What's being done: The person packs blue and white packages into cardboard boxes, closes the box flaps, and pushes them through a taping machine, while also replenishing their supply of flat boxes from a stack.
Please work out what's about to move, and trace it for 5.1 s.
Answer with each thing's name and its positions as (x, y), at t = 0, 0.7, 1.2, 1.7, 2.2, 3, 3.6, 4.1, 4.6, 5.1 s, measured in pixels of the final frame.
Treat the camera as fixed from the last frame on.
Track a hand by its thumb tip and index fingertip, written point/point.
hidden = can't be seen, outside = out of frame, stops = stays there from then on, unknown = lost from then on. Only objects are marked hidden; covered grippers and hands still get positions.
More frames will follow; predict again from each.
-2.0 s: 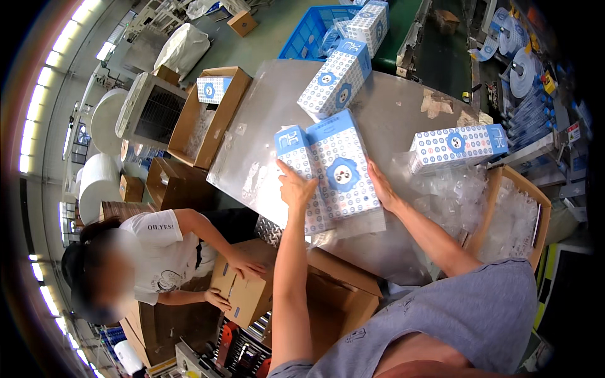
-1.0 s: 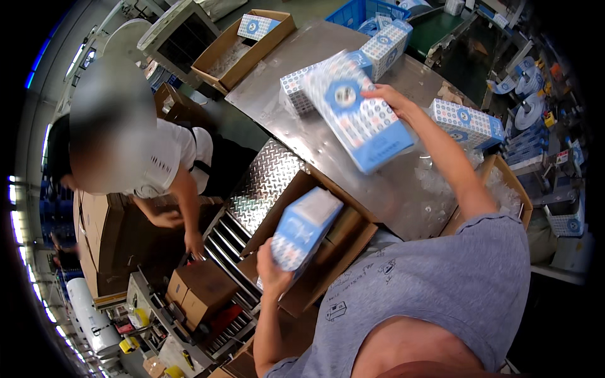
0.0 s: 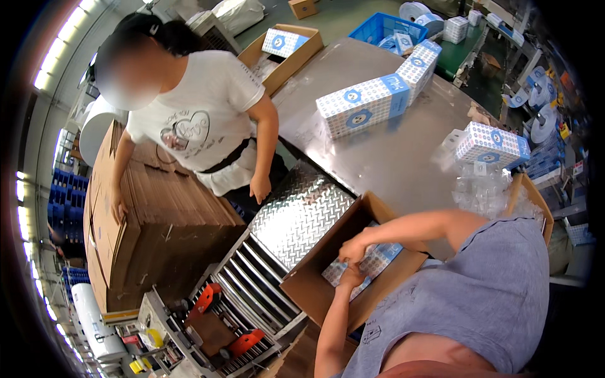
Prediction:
blue and white package: (363, 105) (371, 139) (325, 133) (378, 277) (372, 283) stops
blue and white package: (418, 68) (418, 68) (385, 122) (392, 112) (332, 254) (360, 259) stops
small clear plastic packet: hidden hidden hidden hidden hidden hidden (423, 201) (403, 210) hidden hidden
left hand: (365, 274)/(356, 264) (353, 179)/(339, 143) (316, 225)/(276, 198) (365, 291)/(359, 273) (353, 277)/(344, 267) (342, 249)/(340, 243) (354, 239)/(353, 235) (351, 265)/(347, 258) (356, 265)/(351, 258) (363, 268)/(358, 261)
right hand: (352, 263)/(347, 262) (360, 110)/(343, 94) (382, 138)/(359, 104) (417, 104)/(397, 104) (336, 252)/(316, 264) (447, 210)/(447, 188) (422, 198)/(414, 185) (397, 222)/(396, 208) (471, 179)/(468, 173) (356, 251)/(348, 247)

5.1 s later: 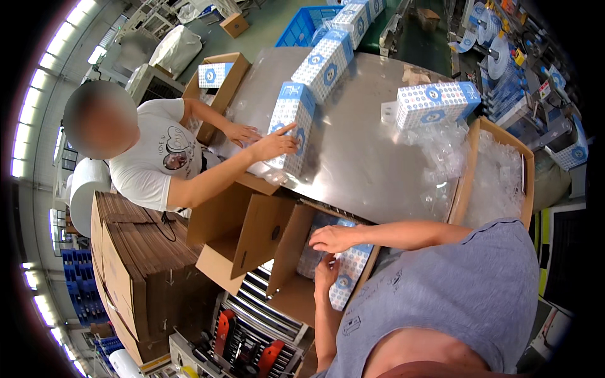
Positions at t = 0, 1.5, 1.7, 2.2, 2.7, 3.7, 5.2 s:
brown cardboard box: (321, 265) (321, 265) (321, 265) (321, 265) (321, 265) (318, 273) (254, 314)
blue and white package: (323, 65) (316, 122) (288, 118) (262, 231) (319, 273) hidden hidden
blue and white package: (350, 25) (350, 25) (325, 58) (319, 122) (262, 266) (309, 254) hidden
left hand: (338, 260)/(333, 254) (336, 142)/(302, 130) (296, 150)/(284, 136) (309, 271)/(274, 259) (337, 274)/(320, 264) (349, 264)/(332, 248) (246, 315)/(233, 311)
right hand: (316, 249)/(311, 246) (323, 66)/(307, 57) (330, 55)/(307, 46) (319, 107)/(316, 110) (302, 250)/(268, 239) (299, 233)/(281, 230) (273, 280)/(276, 268)

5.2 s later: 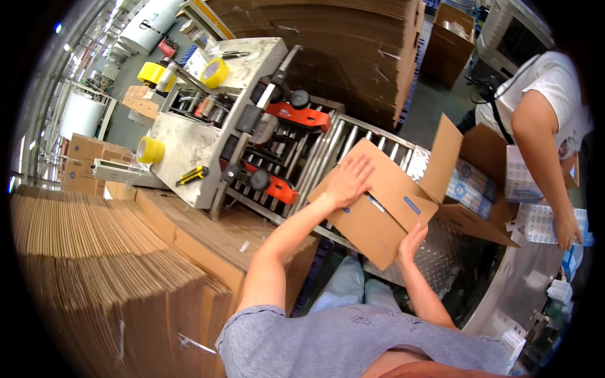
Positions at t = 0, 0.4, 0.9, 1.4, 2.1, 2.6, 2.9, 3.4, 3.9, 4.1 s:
brown cardboard box: (375, 201) (327, 154) (326, 157) (310, 152) (266, 157) (266, 157) (266, 157) hidden hidden hidden
left hand: (370, 186)/(373, 164) (338, 157)/(335, 136) (342, 162)/(342, 141) (323, 158)/(326, 137) (277, 256)/(281, 248) unknown
right hand: (417, 225)/(424, 222) (380, 152)/(387, 146) (382, 166)/(389, 160) (360, 167)/(370, 159) (381, 234)/(380, 235) (365, 269)/(366, 264) (346, 279)/(348, 274) (345, 292)/(345, 286) (459, 334)/(503, 283) (500, 327)/(507, 321)

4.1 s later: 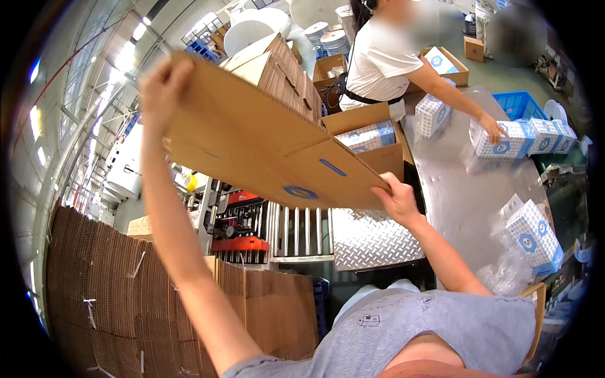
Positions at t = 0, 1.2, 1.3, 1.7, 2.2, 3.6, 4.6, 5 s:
brown cardboard box: (269, 146) (382, 231) (373, 222) (376, 222) (333, 238) (389, 225) stops
blue and white package: (543, 136) (543, 136) (543, 136) (543, 136) (543, 136) (444, 120) (396, 218) (382, 257)
blue and white package: (563, 137) (563, 137) (563, 137) (563, 137) (563, 137) (563, 137) (487, 124) (385, 201)
left hand: (186, 68)/(179, 66) (379, 259)/(374, 224) (377, 252)/(369, 227) (383, 257)/(379, 224) (273, 234)/(278, 229) (418, 154)/(421, 122) (383, 239)/(379, 216) (379, 268)/(381, 246)
right hand: (371, 188)/(374, 180) (403, 237)/(415, 233) (399, 227)/(391, 201) (415, 220)/(411, 206) (390, 229)/(393, 241) (435, 158)/(430, 134) (498, 145)/(489, 139) (385, 223)/(371, 200)

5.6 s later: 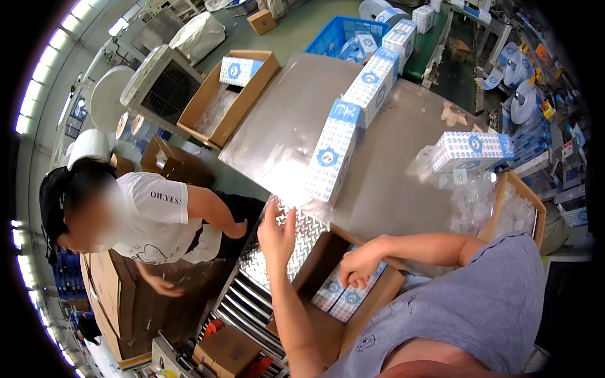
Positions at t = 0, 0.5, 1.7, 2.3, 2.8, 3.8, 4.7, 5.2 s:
blue and white package: (337, 282) (346, 274) hidden hidden hidden hidden hidden hidden
blue and white package: (333, 151) (305, 146) (354, 319) (348, 313) (362, 310) stops
blue and white package: (372, 85) (369, 86) (288, 336) (332, 283) (339, 289) stops
blue and white package: (399, 43) (399, 43) (399, 43) (399, 43) (399, 43) (399, 43) (399, 43) (295, 176)
left hand: (295, 210)/(282, 203) (291, 184)/(264, 145) (343, 297)/(331, 285) (333, 292)/(313, 286) (333, 288)/(312, 280) (300, 285)/(298, 273) (278, 249)/(265, 238) (291, 187)/(285, 164)
right hand: (355, 278)/(352, 285) (391, 86)/(370, 67) (341, 287)/(309, 281) (348, 271)/(324, 265) (330, 275)/(322, 270) (387, 211)/(381, 216) (331, 273)/(325, 276) (380, 109)/(351, 93)

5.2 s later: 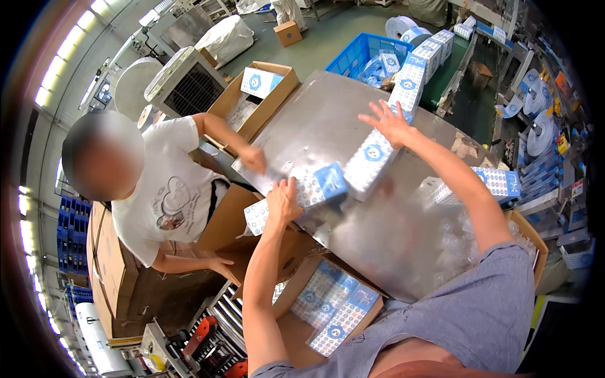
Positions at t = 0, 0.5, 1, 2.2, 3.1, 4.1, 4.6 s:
brown cardboard box: (326, 312) (326, 312) hidden (317, 321) (317, 317) (211, 346) (206, 357)
blue and white package: (300, 196) (286, 308) hidden hidden hidden hidden hidden
blue and white package: (375, 156) (361, 193) (313, 344) (308, 299) hidden hidden hidden
left hand: (295, 205)/(292, 182) (227, 314)/(223, 292) (338, 320)/(326, 302) (338, 314)/(329, 298) (287, 329)/(280, 321) (207, 344)/(197, 339) (229, 349)/(230, 343)
right hand: (392, 138)/(364, 119) (366, 211)/(331, 197) (325, 312)/(293, 300) (311, 279)/(292, 279) (345, 275)/(342, 262) (223, 321)/(219, 312) (242, 337)/(238, 332)

